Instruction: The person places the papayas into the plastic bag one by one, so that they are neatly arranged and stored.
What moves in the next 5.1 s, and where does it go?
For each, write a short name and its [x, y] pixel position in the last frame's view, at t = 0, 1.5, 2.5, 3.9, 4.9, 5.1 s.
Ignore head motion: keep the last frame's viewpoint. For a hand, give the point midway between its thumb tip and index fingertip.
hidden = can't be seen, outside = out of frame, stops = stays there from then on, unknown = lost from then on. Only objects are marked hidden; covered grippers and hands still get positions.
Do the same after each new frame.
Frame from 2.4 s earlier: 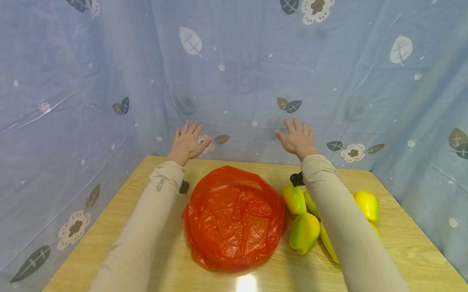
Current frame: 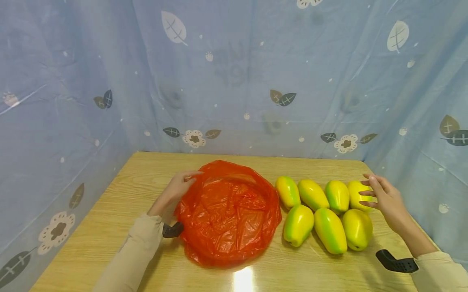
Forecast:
yellow papaya: [357, 230] [357, 229] [352, 197] [278, 171] [249, 170] [242, 171]

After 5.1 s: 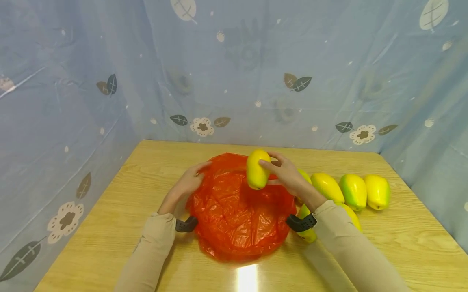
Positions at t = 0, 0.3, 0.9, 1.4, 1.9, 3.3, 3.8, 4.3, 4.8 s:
yellow papaya: [257, 169] [248, 169] [230, 176] [222, 179] stops
right hand: [264, 156] [253, 157] [234, 165] [225, 168] [224, 169] [241, 158] [264, 147] [298, 146] [320, 152]

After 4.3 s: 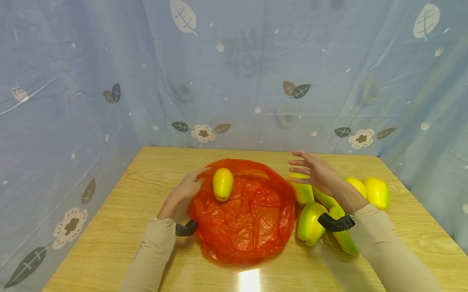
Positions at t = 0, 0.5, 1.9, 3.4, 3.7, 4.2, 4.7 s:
yellow papaya with green stripe: [344, 232] [344, 232] [344, 232] [346, 230] [347, 231] [354, 220] [353, 212]
right hand: [297, 153] [318, 160] [379, 196] [356, 221] [356, 221] [367, 210] [367, 203]

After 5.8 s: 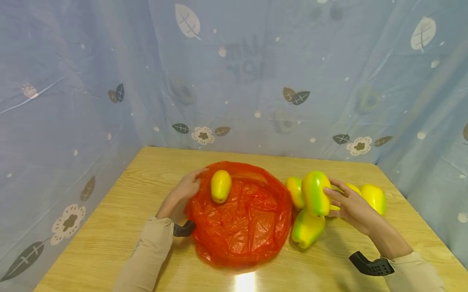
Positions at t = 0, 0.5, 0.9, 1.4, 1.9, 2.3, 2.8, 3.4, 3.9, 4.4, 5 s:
yellow papaya with green stripe: [316, 193] [303, 188] [291, 186] [278, 183] [264, 183] [255, 184] [247, 184] [244, 186] [242, 187] [242, 188] [246, 189]
right hand: [330, 185] [315, 179] [302, 176] [288, 174] [273, 174] [262, 175] [253, 176] [251, 177] [249, 178] [249, 179] [258, 176]

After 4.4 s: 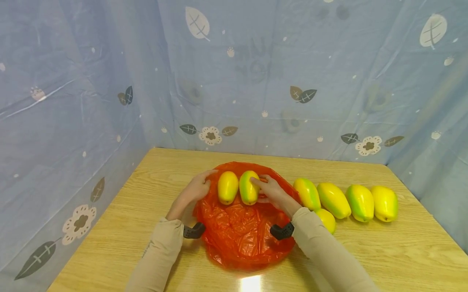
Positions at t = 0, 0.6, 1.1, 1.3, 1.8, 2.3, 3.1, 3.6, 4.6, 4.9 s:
yellow-green papaya: [325, 220] [325, 220] [325, 220] [325, 220] [325, 220] [325, 220] [325, 220] [325, 220] [318, 232] [324, 225]
right hand: [257, 178] [265, 176] [275, 171] [283, 168] [303, 166] [332, 174] [350, 207] [340, 219] [330, 219] [336, 212]

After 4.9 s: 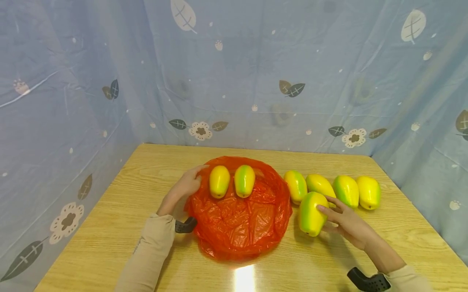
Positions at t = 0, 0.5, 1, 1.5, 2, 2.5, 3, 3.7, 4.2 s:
yellow-green papaya: [313, 213] [296, 196] [285, 190] [274, 187] [268, 187] [264, 186] [264, 185] [261, 183] [261, 181]
right hand: [324, 202] [308, 184] [294, 177] [283, 175] [272, 175] stops

